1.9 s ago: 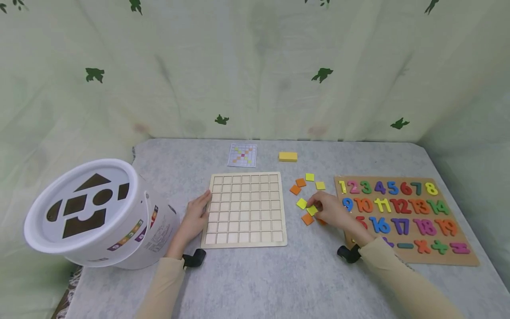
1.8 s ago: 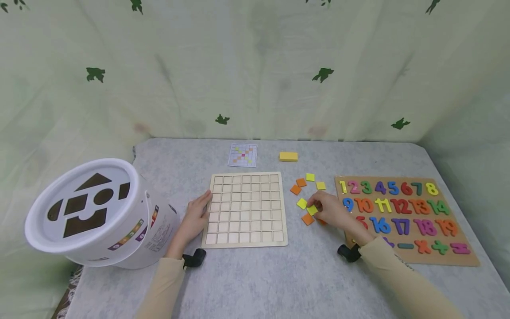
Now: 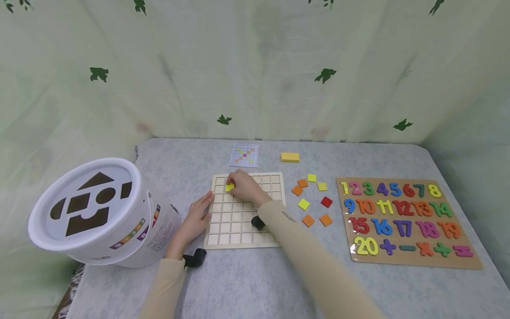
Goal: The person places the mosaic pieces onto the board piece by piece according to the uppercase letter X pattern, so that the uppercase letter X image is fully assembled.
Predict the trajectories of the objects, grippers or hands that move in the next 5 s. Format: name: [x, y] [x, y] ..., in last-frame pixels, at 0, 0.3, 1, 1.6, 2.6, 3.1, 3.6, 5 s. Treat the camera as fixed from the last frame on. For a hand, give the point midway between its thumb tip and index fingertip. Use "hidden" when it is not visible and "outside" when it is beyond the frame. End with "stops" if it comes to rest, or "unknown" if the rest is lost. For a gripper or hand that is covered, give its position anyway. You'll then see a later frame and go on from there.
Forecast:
orange square tile: [297, 191] [297, 191] [297, 191] [297, 191] [270, 186] stops
yellow square tile: [304, 204] [304, 204] [304, 204] [304, 204] [304, 204] [304, 204] [304, 204] [251, 196]
right hand: [222, 188] [221, 187] [252, 179] [291, 189] [262, 186] [260, 186] [288, 189] [243, 196]

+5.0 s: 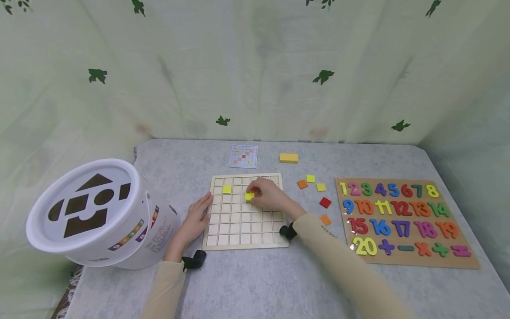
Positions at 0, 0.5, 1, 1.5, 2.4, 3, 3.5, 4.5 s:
yellow square tile: [249, 197] [236, 197] stops
orange square tile: [302, 184] [302, 184] [302, 184] [302, 184] [265, 193] [257, 196] stops
right hand: [242, 197] [229, 197] [259, 184] [296, 183] [258, 194] [250, 196] [296, 176] [302, 179]

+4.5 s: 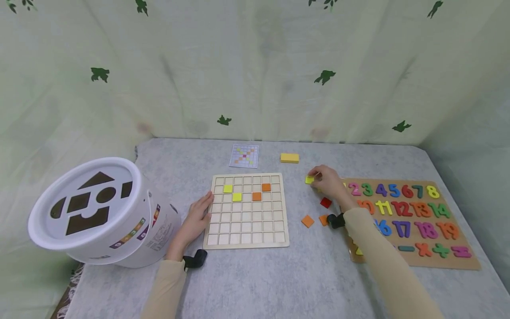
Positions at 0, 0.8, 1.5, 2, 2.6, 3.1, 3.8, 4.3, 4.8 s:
red square tile: [326, 203] [325, 202] [269, 201] [248, 206] stops
orange square tile: [308, 222] [308, 222] [308, 222] [308, 222] [308, 222] [308, 222] [293, 215] [246, 217] [236, 217]
right hand: [303, 179] [313, 204] [259, 203] [239, 207] [265, 196] [301, 212] [284, 216] [239, 217] [229, 217]

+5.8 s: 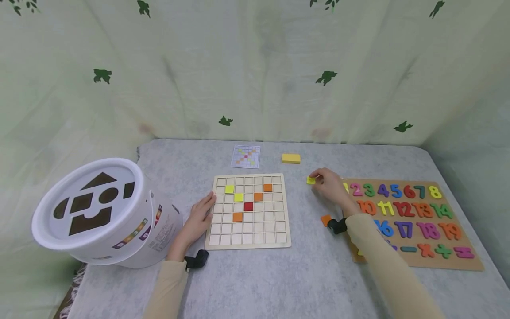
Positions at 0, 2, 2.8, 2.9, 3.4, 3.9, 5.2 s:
yellow square tile: [311, 181] [258, 216] stops
orange square tile: [325, 220] hidden [321, 218] [316, 218] [266, 221] [230, 228] [226, 228]
right hand: [305, 181] [286, 210] [311, 219] [306, 219] [256, 223] [223, 229] [314, 187]

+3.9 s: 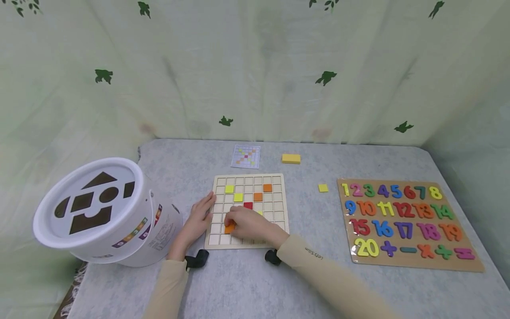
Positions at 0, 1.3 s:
right hand: [223, 229] [314, 187]

